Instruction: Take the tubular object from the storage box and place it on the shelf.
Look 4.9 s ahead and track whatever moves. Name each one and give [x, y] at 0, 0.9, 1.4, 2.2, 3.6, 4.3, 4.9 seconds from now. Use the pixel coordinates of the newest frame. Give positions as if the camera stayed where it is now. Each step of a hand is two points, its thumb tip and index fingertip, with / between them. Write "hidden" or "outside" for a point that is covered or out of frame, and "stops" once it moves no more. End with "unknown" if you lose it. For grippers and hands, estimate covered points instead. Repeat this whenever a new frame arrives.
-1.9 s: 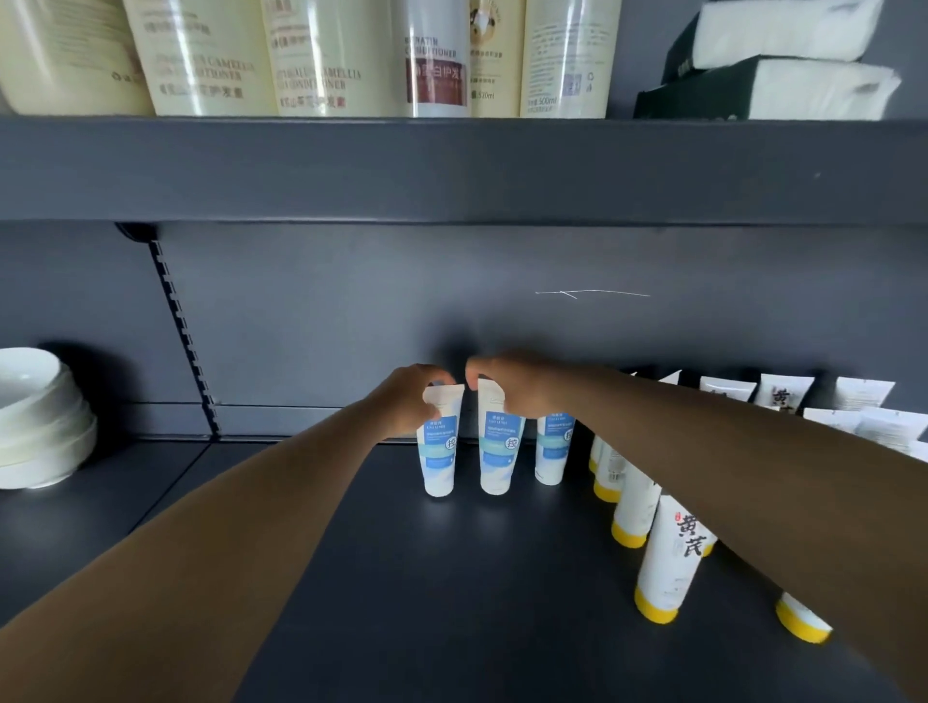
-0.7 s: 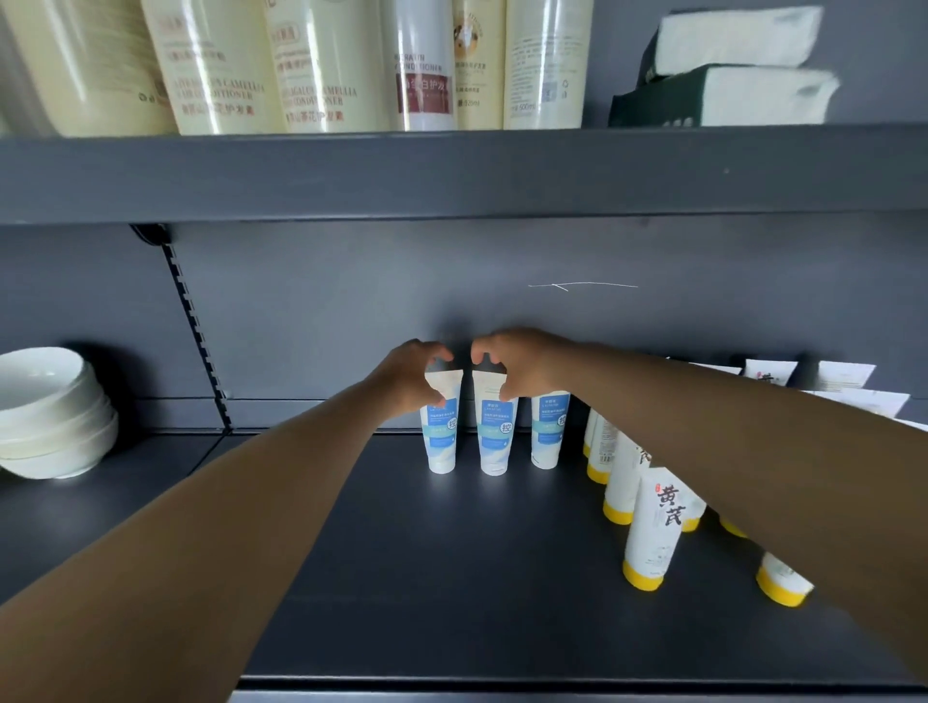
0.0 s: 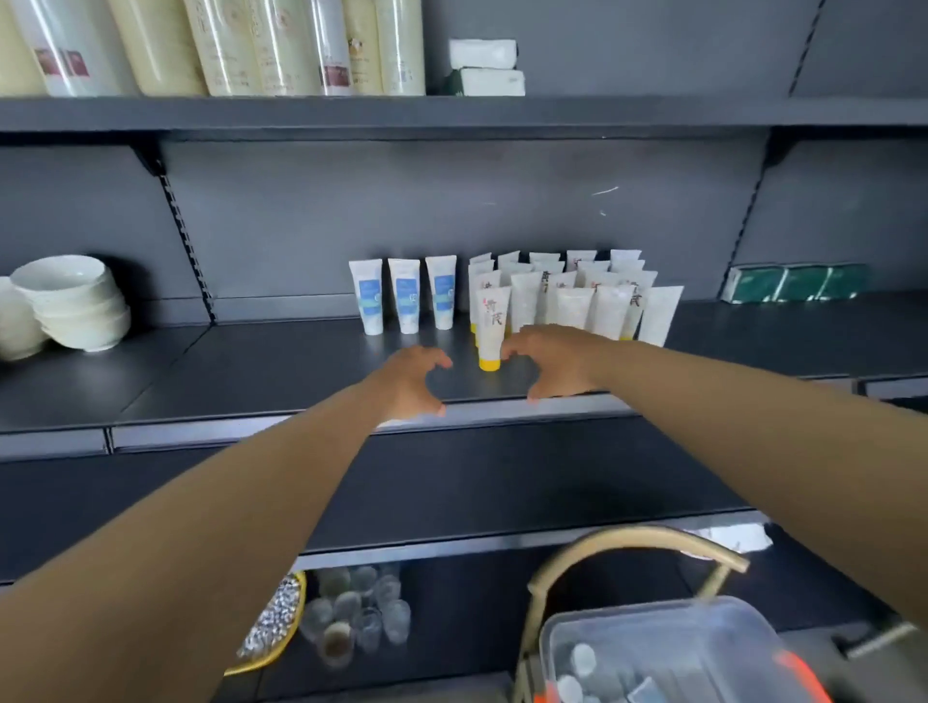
white tube with blue label: hidden hidden outside outside outside outside [594, 610]
white tube with blue label: hidden outside outside outside outside [752, 666] [753, 578]
left hand: [445, 410]/[451, 362] outside/[642, 696] outside outside/[620, 687] outside [611, 677]/[627, 664] [592, 560]/[590, 547]
right hand: [530, 398]/[503, 358] [748, 697]/[700, 648] outside/[673, 679] outside/[642, 686] outside [764, 628]/[748, 635] [758, 528]/[729, 519]

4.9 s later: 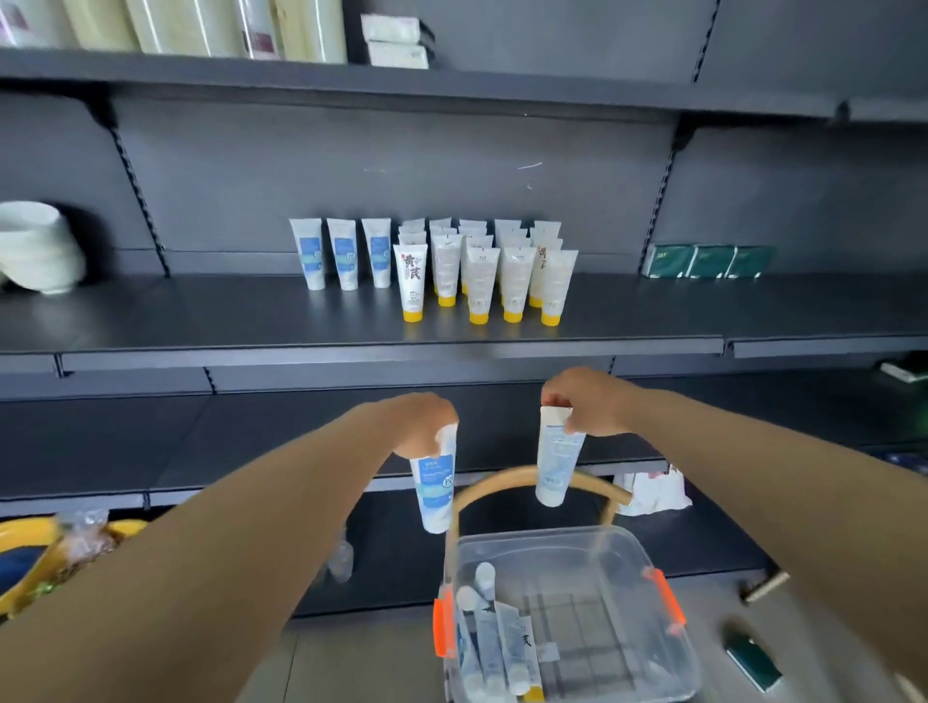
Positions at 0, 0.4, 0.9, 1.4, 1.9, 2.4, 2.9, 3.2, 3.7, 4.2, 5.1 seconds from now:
white tube with blue label: [434, 478] [389, 374] [295, 288] [289, 256] [315, 257] [335, 259] stops
white tube with blue label: [557, 457] [491, 348] [391, 276] [363, 242] [375, 253] [378, 260] stops
left hand: [435, 442]/[442, 437] [388, 338]/[400, 322] [297, 257]/[311, 239] [289, 231]/[303, 223] [311, 235]/[324, 231] [336, 237]/[347, 232] [342, 239]/[353, 233] [343, 239]/[352, 233] [341, 229]/[351, 217] [384, 278]/[391, 263] [483, 577]/[487, 550]
right hand: [568, 422]/[550, 416] [505, 318]/[488, 310] [403, 250]/[390, 241] [372, 224]/[362, 217] [382, 235]/[374, 230] [386, 240]/[375, 237] [385, 241]/[377, 235] [382, 241]/[375, 234] [373, 225]/[370, 216] [439, 265]/[431, 254] [558, 583]/[541, 565]

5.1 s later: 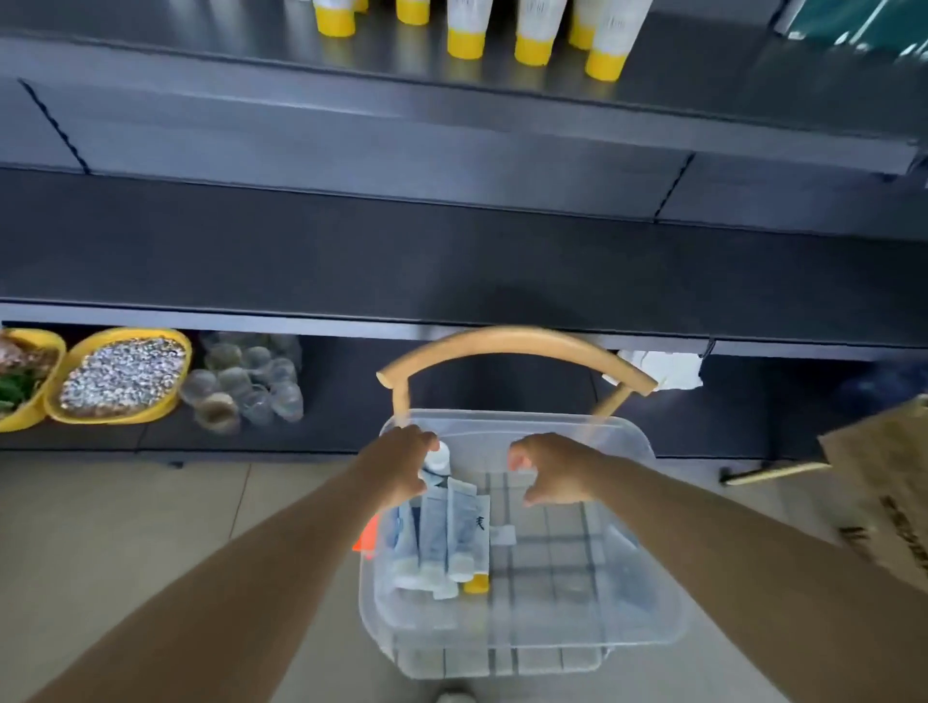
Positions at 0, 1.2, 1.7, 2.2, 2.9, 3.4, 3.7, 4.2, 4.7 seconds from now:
white tube with blue label: [434, 533] [434, 533] [439, 540] [441, 548] [437, 530] [128, 316] outside outside outside
white tube with blue label: [463, 529] [462, 528] [464, 536] [473, 553] [508, 510] [529, 299] outside outside outside
left hand: [422, 475]/[436, 438] [438, 530]/[447, 483] [433, 553]/[448, 484] [437, 541]/[450, 495] [434, 515]/[443, 488] [211, 271]/[236, 230] outside outside outside
right hand: [527, 497]/[509, 466] [473, 510]/[459, 474] [475, 512]/[461, 484] [483, 526]/[476, 506] [519, 495]/[511, 480] [574, 243]/[539, 213] outside outside outside

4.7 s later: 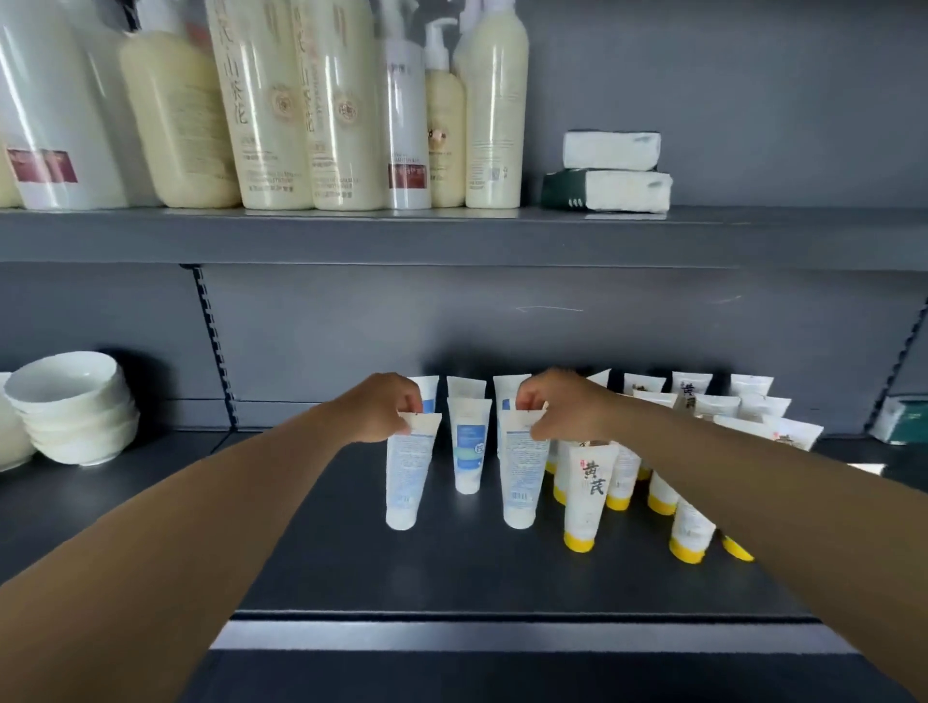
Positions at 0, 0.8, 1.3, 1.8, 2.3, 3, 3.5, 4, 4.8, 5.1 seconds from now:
white tube with blue label: [409, 470] [413, 439] [413, 437] [413, 427] stops
left hand: [406, 425]/[417, 413] [402, 405]/[411, 396] [404, 402]/[413, 392] [412, 396]/[419, 374] [485, 476]/[489, 437] outside outside outside outside outside
right hand: [535, 431]/[520, 418] [533, 445]/[524, 434] [537, 447]/[528, 436] [547, 427]/[534, 410] [715, 531]/[688, 504] outside outside outside outside outside

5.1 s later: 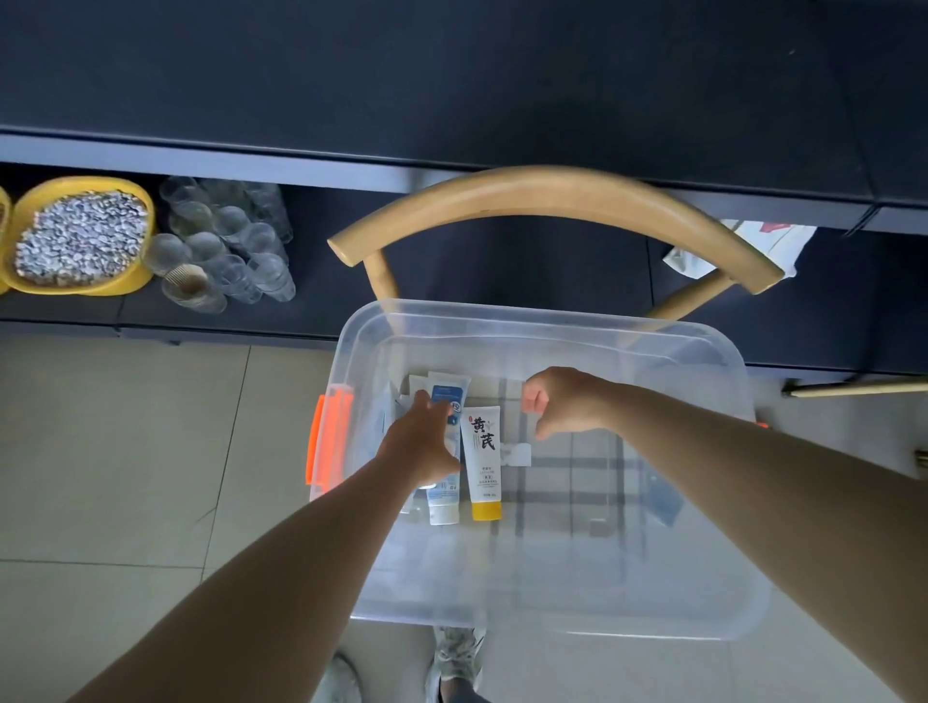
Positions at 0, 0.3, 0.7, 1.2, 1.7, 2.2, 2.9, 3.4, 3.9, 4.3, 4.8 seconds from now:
white tube with blue label: [422, 406] [444, 413] [437, 454] [437, 446] [435, 457] [431, 477] [58, 191] hidden hidden hidden hidden
white tube with blue label: [448, 406] [448, 406] [448, 406] [471, 443] [475, 455] [484, 479] [418, 239] hidden hidden hidden hidden
left hand: [451, 464]/[451, 412] [482, 486]/[484, 432] [457, 426]/[459, 387] [458, 432]/[462, 377] [450, 456]/[450, 383] [435, 457]/[441, 409] outside unknown
right hand: [538, 435]/[525, 412] [539, 437]/[527, 413] [511, 420]/[509, 396] [487, 418]/[496, 392] [493, 427]/[495, 405] [501, 454]/[498, 430] [451, 97]/[388, 60] unknown

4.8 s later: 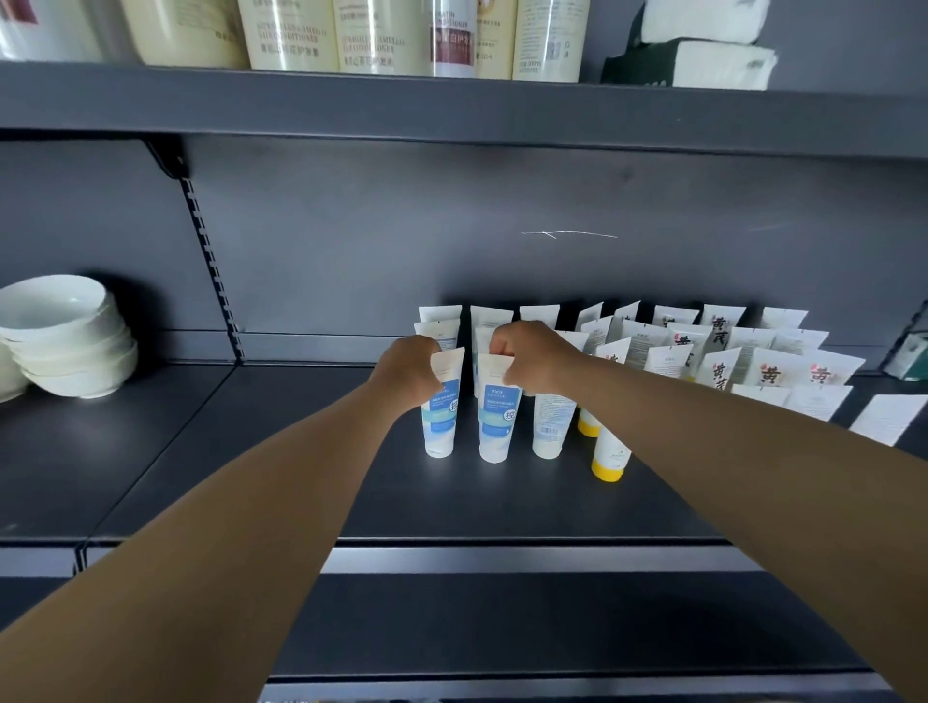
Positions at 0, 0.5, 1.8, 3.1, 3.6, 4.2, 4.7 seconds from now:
left hand: [434, 382]/[433, 348] [464, 379]/[468, 335] outside outside outside outside outside
right hand: [515, 370]/[494, 359] [546, 385]/[525, 353] outside outside outside outside outside

